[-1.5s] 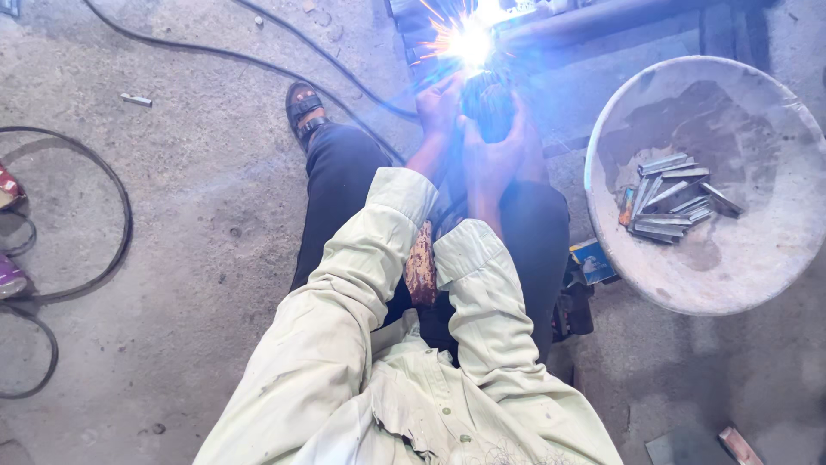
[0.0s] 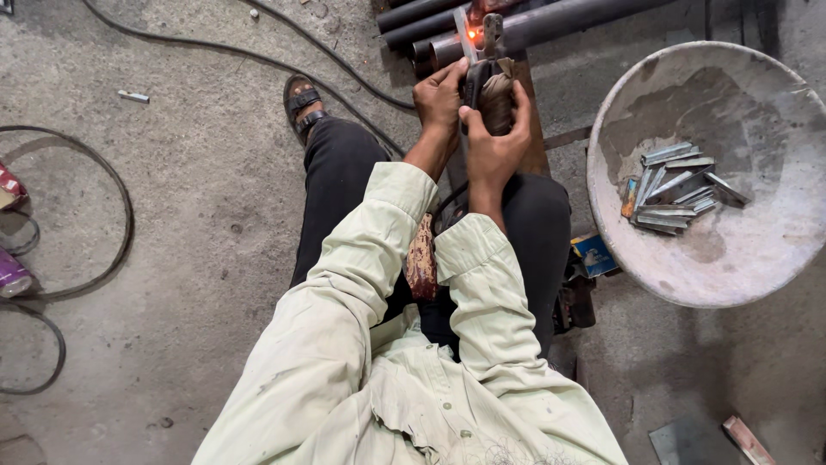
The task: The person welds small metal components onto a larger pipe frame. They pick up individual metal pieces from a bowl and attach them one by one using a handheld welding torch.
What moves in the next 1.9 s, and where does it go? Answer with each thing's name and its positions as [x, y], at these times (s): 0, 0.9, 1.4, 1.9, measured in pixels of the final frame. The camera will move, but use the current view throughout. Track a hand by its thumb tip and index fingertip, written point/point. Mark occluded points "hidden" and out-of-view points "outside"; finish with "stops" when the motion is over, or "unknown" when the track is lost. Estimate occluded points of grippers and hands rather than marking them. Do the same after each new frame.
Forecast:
handheld welding torch: [489, 80] [486, 92] [491, 89] [522, 70]
right hand: [467, 107]/[514, 81] [462, 111]/[514, 81] [459, 111]/[509, 82] [504, 102]/[537, 81]

